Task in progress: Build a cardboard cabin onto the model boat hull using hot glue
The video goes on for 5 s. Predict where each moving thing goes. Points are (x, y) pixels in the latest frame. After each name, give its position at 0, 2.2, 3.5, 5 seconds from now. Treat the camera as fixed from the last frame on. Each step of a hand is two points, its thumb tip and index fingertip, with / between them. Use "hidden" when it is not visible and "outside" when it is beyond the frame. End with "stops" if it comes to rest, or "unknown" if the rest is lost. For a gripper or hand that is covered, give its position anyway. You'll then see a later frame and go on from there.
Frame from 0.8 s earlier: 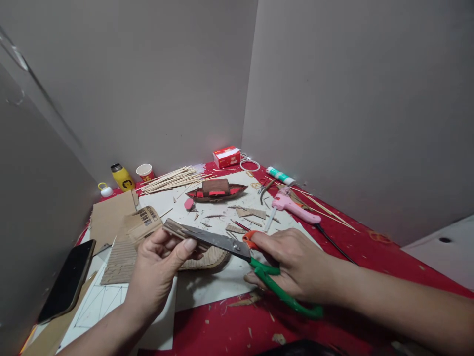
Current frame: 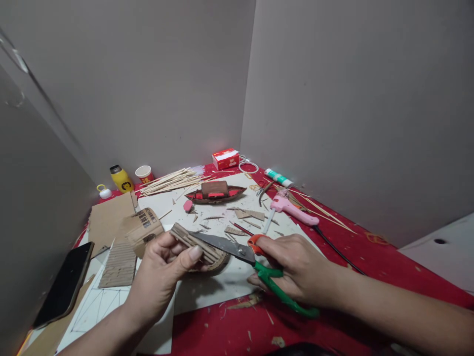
scissors with green and orange handles: (254, 258) (305, 255) stops
narrow corrugated cardboard strip: (197, 246) (167, 206) (230, 331) (221, 334)
large corrugated cardboard sheet: (119, 263) (119, 263) (119, 263) (148, 210)
left hand: (201, 249)/(203, 236) (165, 225)/(165, 221) (98, 338)/(99, 318) (153, 273)/(147, 260)
right hand: (251, 274)/(263, 264) (226, 327)/(231, 341) (235, 347)/(220, 346) (231, 338)/(231, 343)

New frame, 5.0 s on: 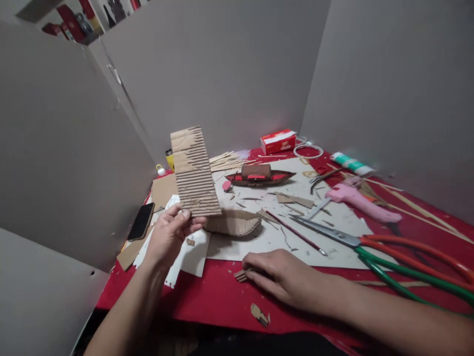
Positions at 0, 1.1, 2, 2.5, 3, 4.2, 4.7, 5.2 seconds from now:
large corrugated cardboard sheet: (194, 172) (239, 191) (247, 194) (253, 194) (225, 193) (239, 199) stops
left hand: (195, 211)/(191, 207) (244, 234)/(246, 230) (243, 250)/(246, 250) (253, 252)/(253, 257) (246, 242)/(250, 242) (245, 241)/(247, 243) (245, 244)/(246, 247) (242, 246)/(240, 242)
right hand: (248, 273)/(248, 279) (255, 237)/(259, 243) unknown

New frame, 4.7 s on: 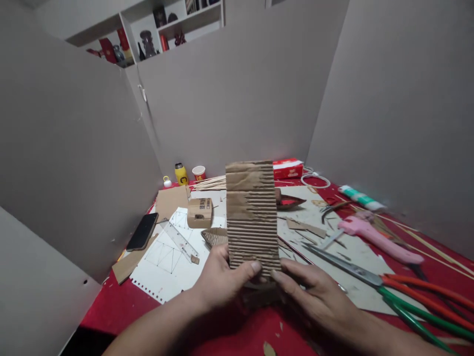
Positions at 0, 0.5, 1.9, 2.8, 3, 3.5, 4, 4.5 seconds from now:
scissors with green and orange handles: (378, 283) (378, 283) (402, 280) hidden hidden (338, 316) (341, 312) (347, 324)
large corrugated cardboard sheet: (252, 216) (251, 219) (244, 205) (246, 197) (244, 196) (261, 203) (261, 209) (278, 215)
left hand: (265, 268)/(263, 274) (262, 270)/(256, 267) (246, 248)/(242, 234) (233, 241)/(229, 225) (229, 240)/(225, 224) (243, 248)/(239, 228) (246, 253)/(240, 239) (249, 257)/(243, 232)
right hand: (271, 282)/(259, 285) (275, 282)/(280, 301) (465, 316)/(461, 312) unknown

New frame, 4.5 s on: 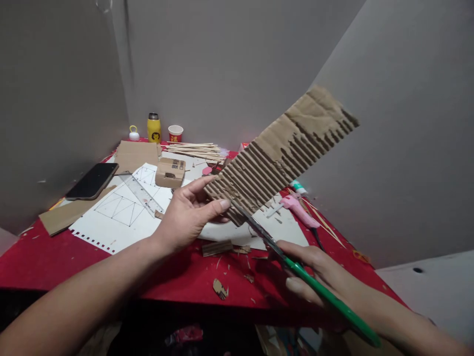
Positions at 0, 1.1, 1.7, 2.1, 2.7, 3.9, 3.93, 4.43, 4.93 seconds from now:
scissors with green and orange handles: (281, 256) (279, 259) (278, 257) (248, 229) (219, 220) (220, 213) (220, 214) (216, 213) (184, 212)
large corrugated cardboard sheet: (280, 158) (289, 165) (294, 167) hidden hidden hidden hidden hidden hidden
left hand: (233, 202)/(229, 179) (237, 204)/(237, 184) (238, 206)/(236, 187) (209, 174)/(196, 163) (168, 151)/(158, 153) (172, 155)/(164, 141) (173, 156)/(164, 141) (169, 152)/(163, 135) (121, 149)/(122, 136)
right hand: (278, 276)/(272, 269) (276, 277)/(281, 279) (274, 274)/(282, 275) (241, 248)/(247, 254) (210, 230)/(229, 253) (209, 224)/(227, 241) (209, 224)/(226, 240) (206, 225)/(222, 237) (175, 225)/(194, 244)

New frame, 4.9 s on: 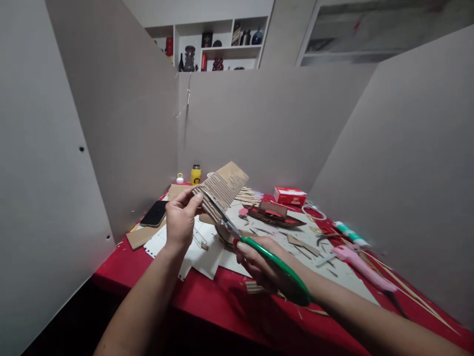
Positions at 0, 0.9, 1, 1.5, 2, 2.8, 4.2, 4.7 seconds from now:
scissors with green and orange handles: (237, 235) (206, 255) (203, 257) (201, 245) (254, 236) (290, 241) (281, 258) (293, 274)
large corrugated cardboard sheet: (223, 188) (191, 220) stops
short corrugated cardboard strip: hidden (179, 237) (179, 238) (181, 238) (222, 244) (241, 197) (249, 222) (249, 237)
left hand: (205, 193)/(202, 186) (177, 227)/(166, 213) (177, 229)/(166, 213) (177, 230)/(167, 216) (213, 230)/(206, 229) (247, 206)/(242, 204) (249, 225)/(249, 230) (248, 235)/(250, 244)

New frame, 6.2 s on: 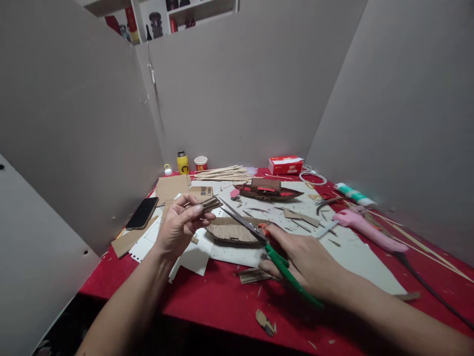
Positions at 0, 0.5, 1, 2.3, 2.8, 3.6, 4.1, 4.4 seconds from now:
scissors with green and orange handles: (265, 242) (267, 244) (265, 249) outside outside (374, 277) (386, 279) (386, 279)
narrow corrugated cardboard strip: (253, 276) (253, 276) (253, 276) (253, 276) (253, 276) (253, 276) (268, 267) (267, 264)
short corrugated cardboard strip: (208, 206) (219, 210) (222, 214) outside outside (253, 260) (258, 258) (257, 251)
left hand: (205, 207)/(195, 205) (215, 213)/(215, 204) (218, 216)/(218, 209) outside outside (267, 270)/(262, 264) (271, 265)/(265, 262) (262, 252)/(252, 246)
right hand: (262, 256)/(265, 243) (262, 256)/(265, 245) (257, 262)/(261, 249) outside outside (399, 297)/(399, 283) (278, 278)/(271, 266) (280, 272)/(280, 273)

